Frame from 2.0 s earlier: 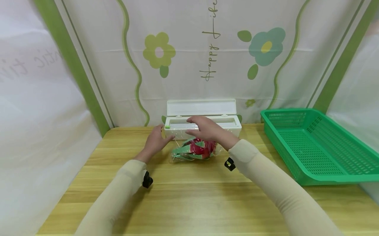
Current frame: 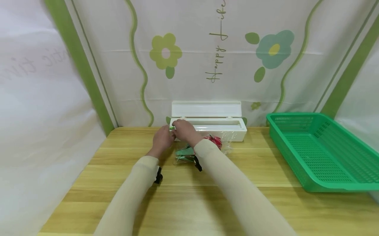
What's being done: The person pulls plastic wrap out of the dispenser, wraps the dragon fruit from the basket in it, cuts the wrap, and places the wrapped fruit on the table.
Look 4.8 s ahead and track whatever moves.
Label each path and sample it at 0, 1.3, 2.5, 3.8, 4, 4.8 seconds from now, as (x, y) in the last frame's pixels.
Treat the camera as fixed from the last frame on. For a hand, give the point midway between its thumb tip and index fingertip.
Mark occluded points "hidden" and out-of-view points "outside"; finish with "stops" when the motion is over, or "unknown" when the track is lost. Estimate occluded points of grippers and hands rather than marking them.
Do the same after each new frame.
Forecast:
right hand: (172, 129) (177, 130) (178, 129) (180, 131) stops

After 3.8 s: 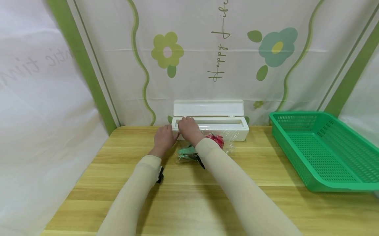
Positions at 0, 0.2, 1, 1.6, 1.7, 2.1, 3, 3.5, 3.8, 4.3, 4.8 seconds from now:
right hand: (182, 130) (182, 130) (183, 129) (184, 129) (185, 129) (186, 129) (189, 129) (190, 129) (190, 129) (192, 130) (206, 129)

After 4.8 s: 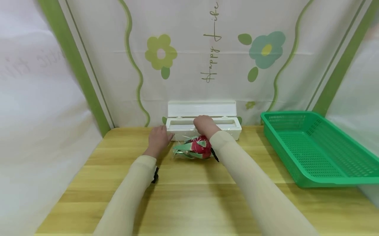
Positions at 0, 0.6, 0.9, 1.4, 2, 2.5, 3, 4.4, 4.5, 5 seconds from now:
green cutter slider: hidden hidden hidden hidden hidden (220, 127) (222, 127) (232, 127) stops
right hand: (200, 129) (202, 127) (205, 127) (212, 129) (220, 128) (225, 129) (227, 128) (237, 127) stops

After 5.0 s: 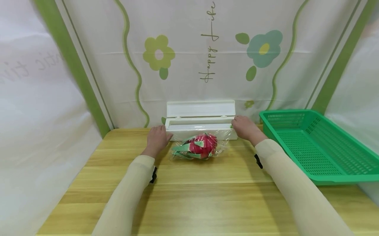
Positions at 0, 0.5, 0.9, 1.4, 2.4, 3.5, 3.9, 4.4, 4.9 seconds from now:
left hand: (167, 132) (166, 133) (166, 133) (167, 132) (167, 132) (170, 132) (176, 133) stops

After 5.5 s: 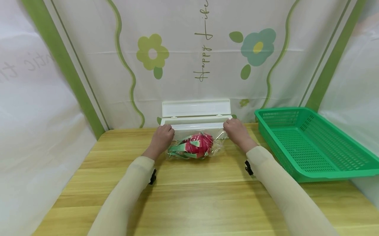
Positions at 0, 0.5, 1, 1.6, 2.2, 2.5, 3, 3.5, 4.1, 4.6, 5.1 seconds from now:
left hand: (171, 133) (171, 135) (171, 137) (171, 140) (171, 142) (171, 143) (170, 144) (178, 142) (183, 146) (184, 148) (182, 151)
right hand: (226, 128) (227, 129) (228, 130) (229, 134) (228, 142) (228, 143) (230, 143) (222, 138) (209, 141) (207, 140) (209, 139)

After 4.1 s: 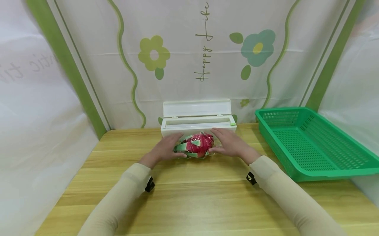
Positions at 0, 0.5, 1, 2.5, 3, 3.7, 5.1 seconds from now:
left hand: (184, 145) (185, 147) (183, 150) (177, 157) (175, 155) (174, 158) (171, 154)
right hand: (210, 141) (207, 140) (210, 138) (217, 148) (213, 144) stops

